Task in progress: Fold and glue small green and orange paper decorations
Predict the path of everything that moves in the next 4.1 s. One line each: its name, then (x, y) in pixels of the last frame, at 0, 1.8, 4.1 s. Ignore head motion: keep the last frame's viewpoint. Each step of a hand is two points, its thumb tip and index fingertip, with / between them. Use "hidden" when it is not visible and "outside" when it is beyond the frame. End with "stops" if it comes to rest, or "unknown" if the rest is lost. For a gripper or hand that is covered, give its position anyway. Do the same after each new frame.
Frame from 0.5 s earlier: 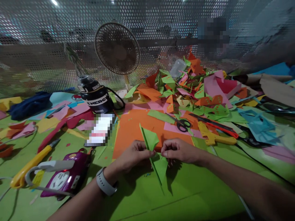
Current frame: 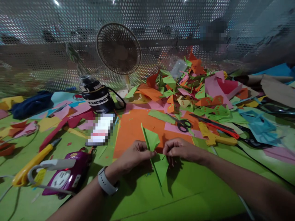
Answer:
green folded paper decoration: (156, 156) (160, 139) (157, 144)
left hand: (160, 154)/(159, 157) (151, 139)/(152, 145) unknown
right hand: (166, 156)/(164, 157) (164, 142)/(169, 145) (160, 148)/(164, 150)

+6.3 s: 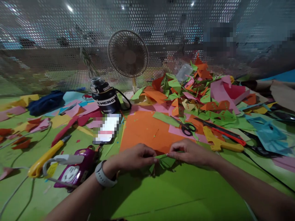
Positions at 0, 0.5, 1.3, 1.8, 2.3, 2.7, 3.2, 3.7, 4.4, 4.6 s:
green folded paper decoration: (162, 160) (158, 152) (153, 133) (147, 133) (158, 145) (158, 145) (155, 140) (154, 137) stops
left hand: (160, 161)/(158, 170) (151, 151)/(146, 157) (152, 129)/(151, 132) (149, 129)/(145, 134) (158, 138)/(158, 145) (162, 142)/(161, 147) (161, 142)/(161, 145) (161, 141)/(162, 144) (164, 146)/(166, 145) (164, 146)/(165, 145)
right hand: (167, 156)/(172, 161) (168, 149)/(175, 152) (168, 145)/(165, 143) (168, 150)/(165, 145) (168, 159)/(160, 155) (167, 160)/(158, 153) (166, 158)/(163, 159) (163, 148)/(167, 151) (163, 144)/(169, 151) (163, 144)/(170, 150)

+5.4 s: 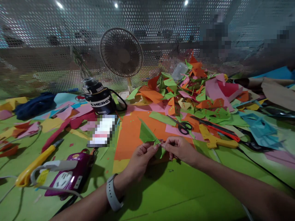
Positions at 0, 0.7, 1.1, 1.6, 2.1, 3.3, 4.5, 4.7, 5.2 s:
green folded paper decoration: (152, 138) (151, 138) (150, 138) (150, 138) (149, 139) (146, 138) (149, 139) stops
left hand: (161, 146)/(162, 146) (162, 146)/(161, 146) (161, 146)/(161, 147) (162, 147)/(161, 148) (162, 145)/(162, 145) (158, 141)/(159, 141) (159, 144)/(160, 142) stops
right hand: (158, 146)/(167, 151) (158, 148)/(165, 152) (159, 147)/(166, 152) (159, 148)/(165, 152) (158, 149)/(165, 154) (158, 149)/(161, 155) (160, 147)/(162, 152) stops

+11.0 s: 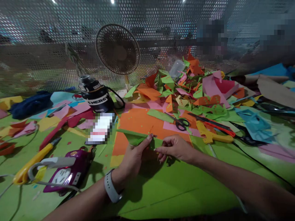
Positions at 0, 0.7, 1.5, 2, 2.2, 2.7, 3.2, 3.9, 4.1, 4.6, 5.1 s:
green folded paper decoration: (144, 138) (148, 141) (151, 144) (153, 146) (151, 143) (144, 138) (144, 138) (143, 138) (145, 137) (145, 137) (158, 139)
right hand: (155, 151)/(160, 154) (160, 148)/(163, 154) (163, 161)/(167, 163) (166, 164)/(168, 166) (168, 160)/(167, 162) (155, 149)/(160, 155) (157, 146)/(162, 154) (159, 145)/(163, 153) (159, 141)/(164, 150) (163, 140)/(166, 151) (163, 138)/(169, 141)

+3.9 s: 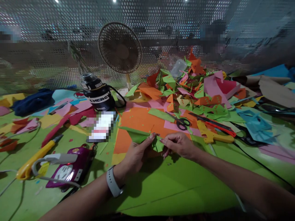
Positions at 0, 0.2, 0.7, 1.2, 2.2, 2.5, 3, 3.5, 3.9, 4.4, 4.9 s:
green folded paper decoration: (145, 137) (146, 135) (146, 135) (159, 138) (151, 132) (156, 139) (155, 137) (154, 132) stops
left hand: (156, 136)/(157, 139) (152, 132)/(153, 139) (154, 134)/(153, 143) (159, 150)/(157, 157) (152, 132)/(150, 136) (158, 140)/(151, 145) (158, 139)/(152, 145) (156, 138)/(156, 141) (157, 140)/(158, 141) (160, 142)/(161, 144) (159, 142)/(161, 143)
right hand: (160, 143)/(164, 152) (160, 140)/(165, 149) (164, 139)/(167, 149) (164, 137)/(170, 140) (168, 141)/(161, 132) (163, 154)/(156, 150) (162, 157)/(158, 152) (161, 143)/(164, 146) stops

